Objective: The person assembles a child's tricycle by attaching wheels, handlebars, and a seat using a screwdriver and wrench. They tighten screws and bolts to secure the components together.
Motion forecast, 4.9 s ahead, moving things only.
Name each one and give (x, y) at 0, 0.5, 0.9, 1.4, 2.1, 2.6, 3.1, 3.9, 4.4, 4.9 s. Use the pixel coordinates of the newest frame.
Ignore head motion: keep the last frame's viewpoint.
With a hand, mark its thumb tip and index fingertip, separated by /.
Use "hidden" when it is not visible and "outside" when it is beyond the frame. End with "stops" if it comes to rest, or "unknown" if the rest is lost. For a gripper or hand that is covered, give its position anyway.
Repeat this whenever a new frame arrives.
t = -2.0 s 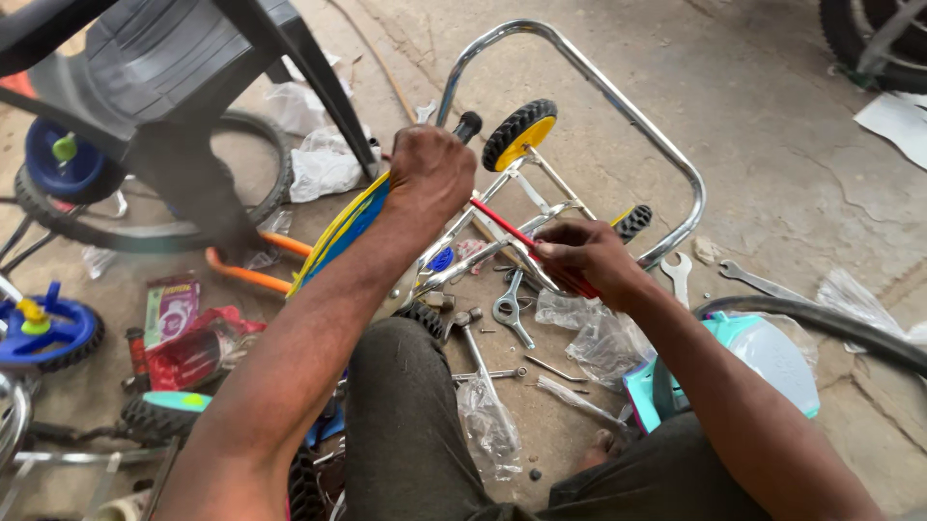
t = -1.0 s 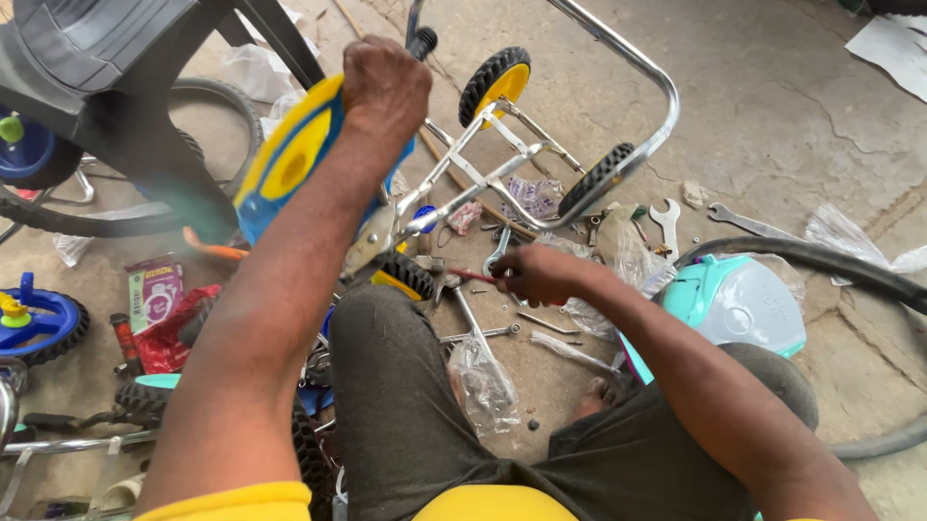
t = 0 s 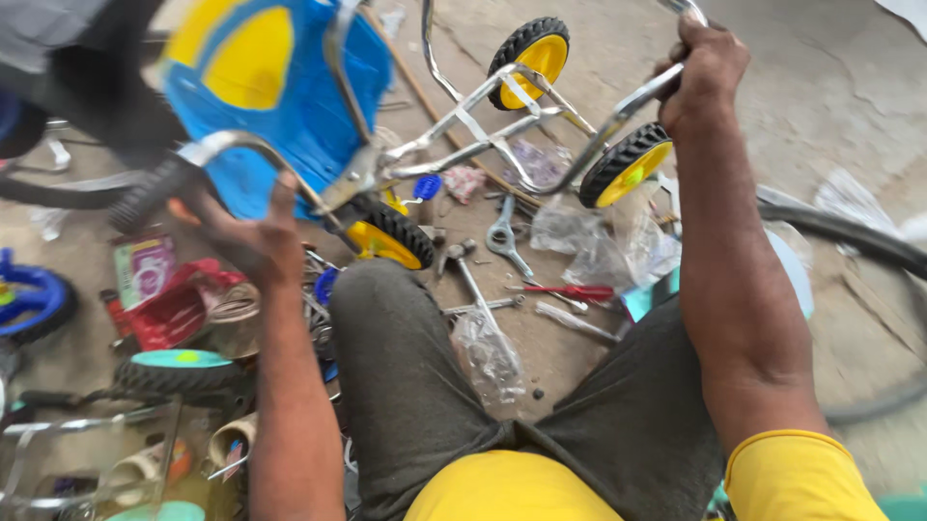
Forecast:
chrome tricycle frame with yellow wheels and blue-yellow front: (435, 145) (476, 147) (470, 141) (476, 128) (484, 118) stops
left hand: (296, 178)/(194, 161) (299, 73)/(244, 60) (326, 52)/(299, 71) (310, 87)/(270, 76) (911, 412)/outside outside outside outside outside outside
right hand: (691, 13)/(684, 24) (720, 186)/(736, 171) (630, 281)/(644, 281) (639, 269)/(643, 276) (880, 405)/(910, 390) outside outside outside outside outside

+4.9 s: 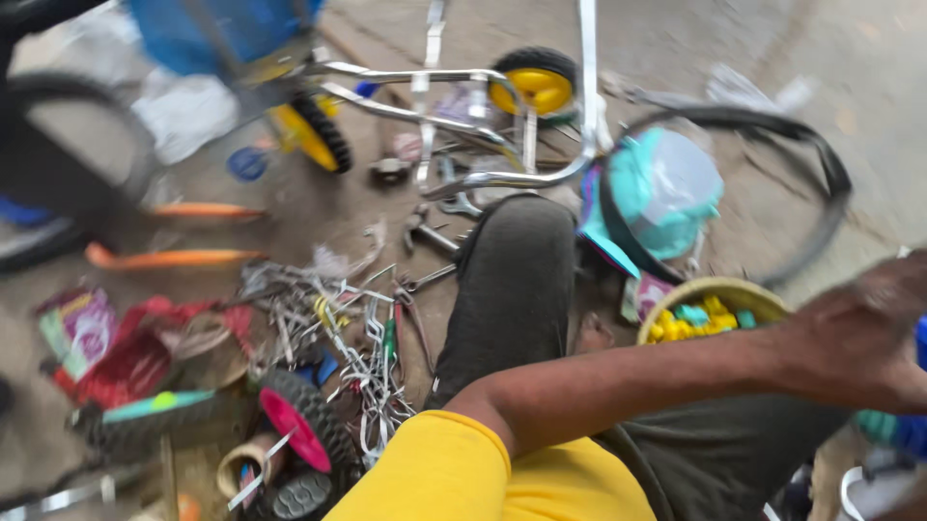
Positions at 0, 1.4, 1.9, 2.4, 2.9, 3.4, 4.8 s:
chrome tricycle frame with yellow wheels and blue-yellow front: (406, 98) (360, 108) (357, 99) (387, 126) (378, 114) (390, 82) (390, 82)
light blue seat with cartoon stickers: hidden (519, 35) (527, 27) (527, 39) (528, 37) (535, 31) (539, 33)
left hand: outside (317, 40)/(295, 36) outside (373, 69)/(376, 76) (406, 59)/(404, 57) (427, 119)/(406, 123) (423, 119)/(424, 134)
right hand: (876, 319)/outside (624, 55)/(619, 43) (602, 59)/(602, 38) (619, 59)/(619, 34) (619, 59)/(622, 37) (629, 56)/(623, 47) (599, 64)/(597, 48)

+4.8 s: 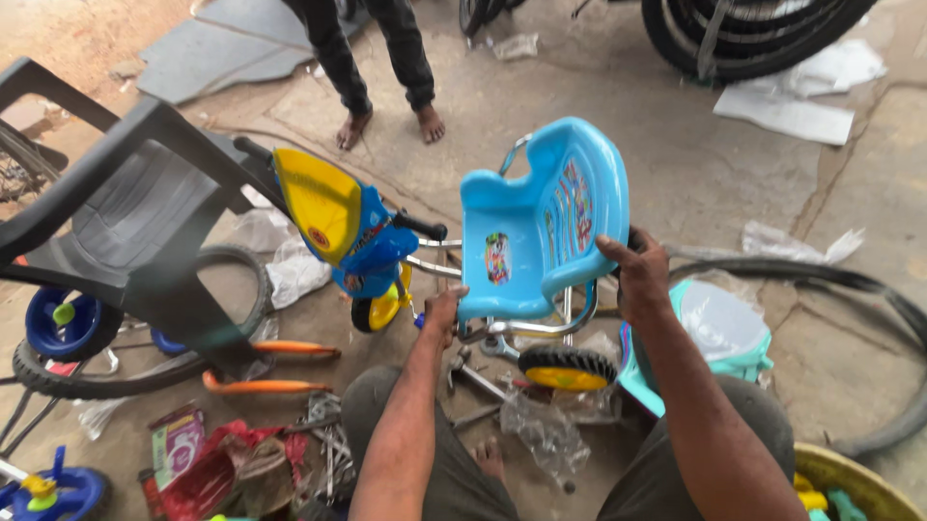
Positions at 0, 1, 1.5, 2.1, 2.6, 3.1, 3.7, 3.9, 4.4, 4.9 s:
chrome tricycle frame with yellow wheels and blue-yellow front: (442, 260) (442, 260) (442, 260) (442, 260) (442, 260) (442, 260) (430, 293) stops
light blue seat with cartoon stickers: (542, 224) (536, 234) (537, 237) (538, 236) (537, 241) (538, 243) (545, 262) (544, 261) (543, 258) (552, 256)
left hand: (470, 280)/(472, 290) (459, 271)/(464, 278) (460, 270)/(464, 280) (465, 273)/(464, 280) (478, 269)/(468, 259) (483, 276)/(467, 257) (494, 305)/(484, 291) (492, 307)/(478, 300) (487, 282)/(460, 264) (493, 285)/(463, 260)
right hand: (601, 240)/(605, 226) (584, 263)/(587, 265) (598, 253)/(598, 260) (584, 244)/(586, 237) (589, 253)/(589, 247) (591, 251)/(594, 248) (605, 260)/(602, 258) (603, 256)/(602, 251) (615, 245)/(614, 241) (651, 249)/(683, 209)

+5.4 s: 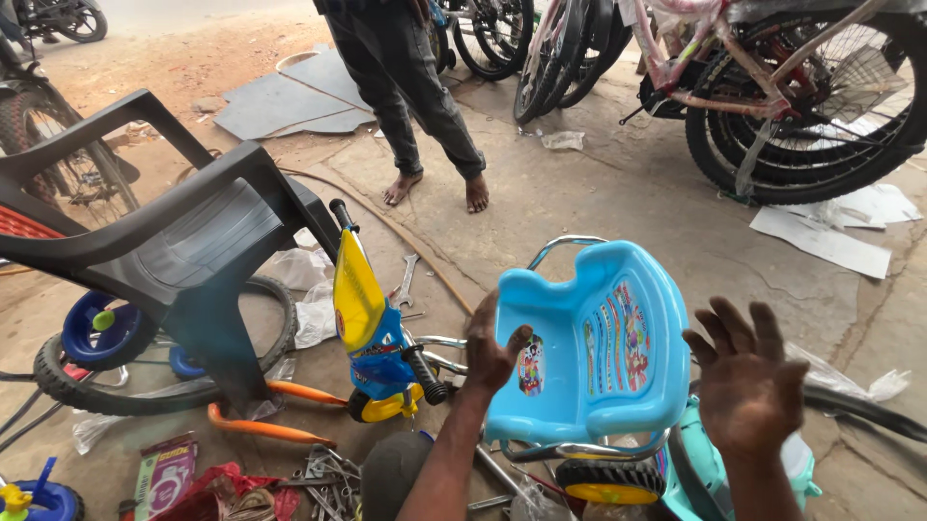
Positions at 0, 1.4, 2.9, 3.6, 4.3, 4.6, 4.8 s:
light blue seat with cartoon stickers: (587, 344) (585, 342) (582, 347) (584, 342) (514, 313) (524, 309) (561, 327)
left hand: (534, 334)/(500, 292) (523, 349)/(496, 337) (530, 360)/(505, 349) (517, 360)/(493, 338) (469, 342)/(489, 343) (501, 351)/(493, 339) (508, 360)/(491, 341)
right hand: (796, 363)/(753, 308) (658, 347)/(654, 335) (672, 356)/(669, 345) (663, 344)/(660, 331) (479, 433)/(504, 362) (523, 398)/(548, 354) (605, 364)/(612, 344)

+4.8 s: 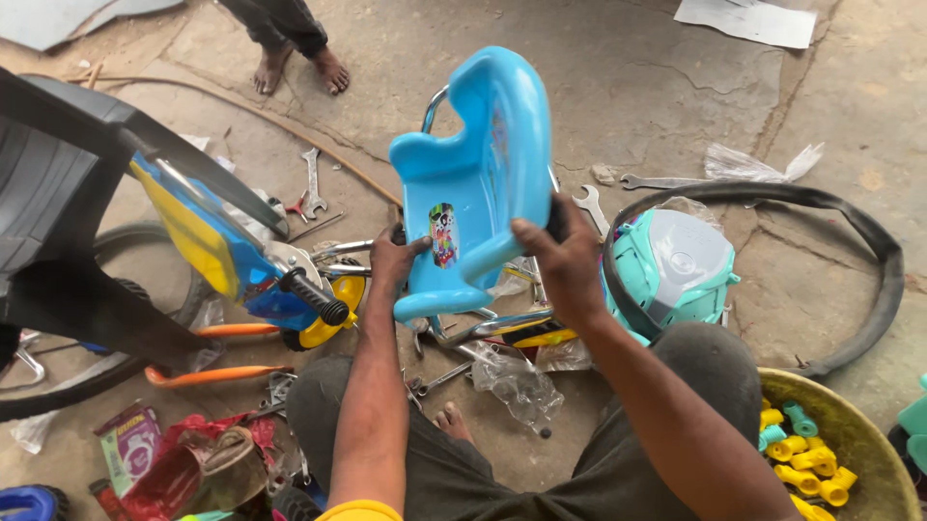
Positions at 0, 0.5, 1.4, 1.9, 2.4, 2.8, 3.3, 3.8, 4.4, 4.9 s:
chrome tricycle frame with yellow wheels and blue-yellow front: (362, 260) (362, 260) (362, 260) (362, 260) (362, 260) (404, 189) (471, 213) (434, 208) (429, 226) (442, 223)
light blue seat with cartoon stickers: (475, 188) (496, 191) (489, 205) (482, 205) (477, 205) (502, 194) (502, 168) (499, 155) (477, 215) (477, 214)
left hand: (432, 238)/(412, 222) (430, 241)/(406, 225) (432, 243)/(395, 223) (404, 231)/(379, 230) (374, 237)/(380, 240) (390, 192)/(404, 186) (484, 268)/(476, 206) (452, 218)/(450, 171) (471, 287)/(480, 253) (476, 285)/(481, 256)
right hand: (519, 222)/(526, 195) (577, 236)/(586, 209) (582, 236)/(602, 231) (584, 195)/(565, 198) (538, 188)/(534, 181) (548, 235)/(559, 203) (500, 250)/(504, 211) (480, 233)/(473, 194) (499, 288)/(493, 291) (535, 295)/(534, 271)

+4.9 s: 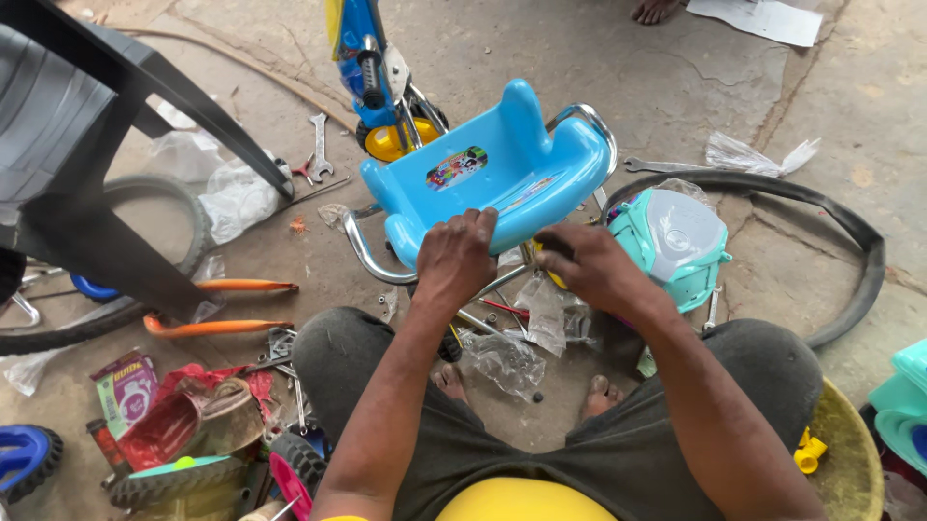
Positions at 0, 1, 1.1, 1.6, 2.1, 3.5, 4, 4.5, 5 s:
left hand: (481, 248)/(488, 220) (547, 260)/(541, 223) (565, 272)/(555, 220) (779, 294)/(800, 277) (851, 388)/(859, 382) (749, 254)/(751, 260) (779, 289)/(774, 291) (769, 287)/(764, 288) (775, 301)/(766, 295)
right hand: (538, 258)/(539, 236) (551, 179)/(547, 170) (566, 173)/(569, 159) (802, 200)/(832, 184) (840, 354)/(855, 354) (826, 286)/(830, 277) outside outside outside

